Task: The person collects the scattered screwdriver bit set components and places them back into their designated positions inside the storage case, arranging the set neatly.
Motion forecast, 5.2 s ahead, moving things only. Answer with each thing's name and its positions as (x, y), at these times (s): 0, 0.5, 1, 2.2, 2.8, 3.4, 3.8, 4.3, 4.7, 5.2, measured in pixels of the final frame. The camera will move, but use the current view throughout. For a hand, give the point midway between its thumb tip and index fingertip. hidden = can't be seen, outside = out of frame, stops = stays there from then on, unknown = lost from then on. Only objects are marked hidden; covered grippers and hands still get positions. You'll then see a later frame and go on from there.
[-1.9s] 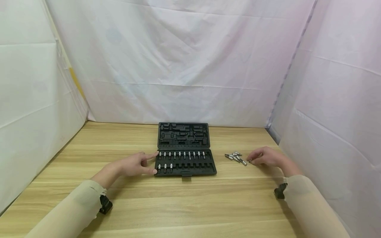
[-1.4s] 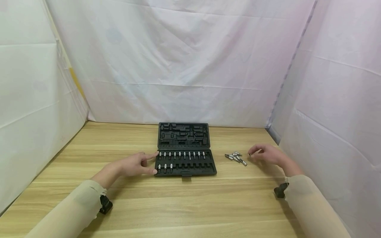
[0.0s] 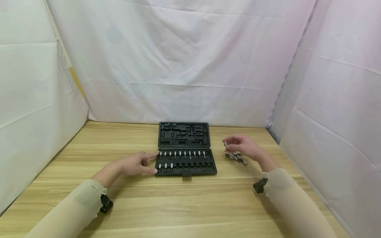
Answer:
silver screwdriver bit socket: (225, 145) (218, 145) (210, 149) (208, 153) stops
right hand: (226, 145) (218, 145) (210, 149) (208, 152) (205, 149) stops

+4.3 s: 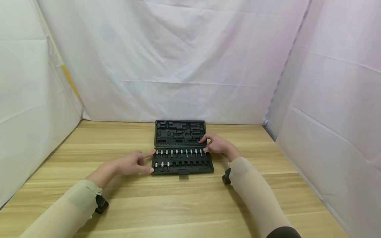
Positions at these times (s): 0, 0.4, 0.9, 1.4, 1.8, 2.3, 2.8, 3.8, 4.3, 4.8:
silver screwdriver bit socket: (241, 160) (241, 160) (241, 160) (241, 160) (241, 160) (241, 160) (241, 160) (242, 162) (242, 162) (224, 151)
right hand: (202, 147) (203, 147) (203, 147) (203, 146) (219, 143) (239, 155) (244, 163) (245, 164) (244, 163) (226, 152)

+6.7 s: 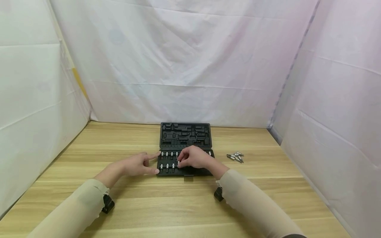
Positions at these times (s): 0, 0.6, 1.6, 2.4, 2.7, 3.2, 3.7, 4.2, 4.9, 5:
right hand: (178, 165) (180, 165) (175, 164) (175, 164) (174, 164) (187, 157) (226, 148) (240, 153) (245, 155) (246, 155)

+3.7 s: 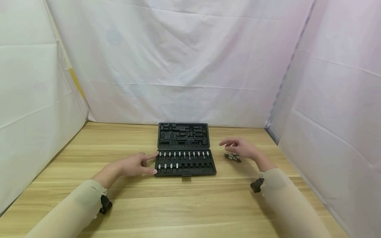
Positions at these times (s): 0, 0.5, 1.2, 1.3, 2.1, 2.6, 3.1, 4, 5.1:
silver screwdriver bit socket: (238, 154) (238, 154) (240, 153) (243, 153) (233, 142) (213, 146) (200, 149) (185, 157) (183, 166)
right hand: (223, 148) (238, 153) (242, 155) (244, 155) (234, 144) (213, 146) (200, 149) (185, 158) (183, 167)

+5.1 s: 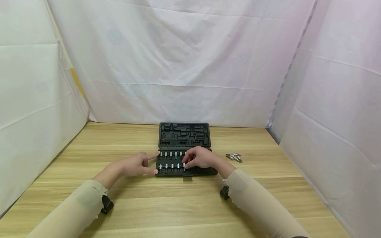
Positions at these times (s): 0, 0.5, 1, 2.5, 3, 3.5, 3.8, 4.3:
right hand: (184, 167) (181, 164) (181, 164) (207, 154) (231, 152) (237, 154) stops

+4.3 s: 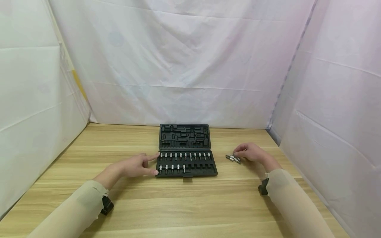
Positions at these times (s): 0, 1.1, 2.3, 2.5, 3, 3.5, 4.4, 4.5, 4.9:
silver screwdriver bit socket: (236, 154) (216, 149) (198, 157) (195, 159) (191, 162) (190, 164) (190, 167) stops
right hand: (235, 155) (216, 149) (197, 158) (195, 159) (191, 163) (190, 164) (189, 165) (188, 164) (186, 164)

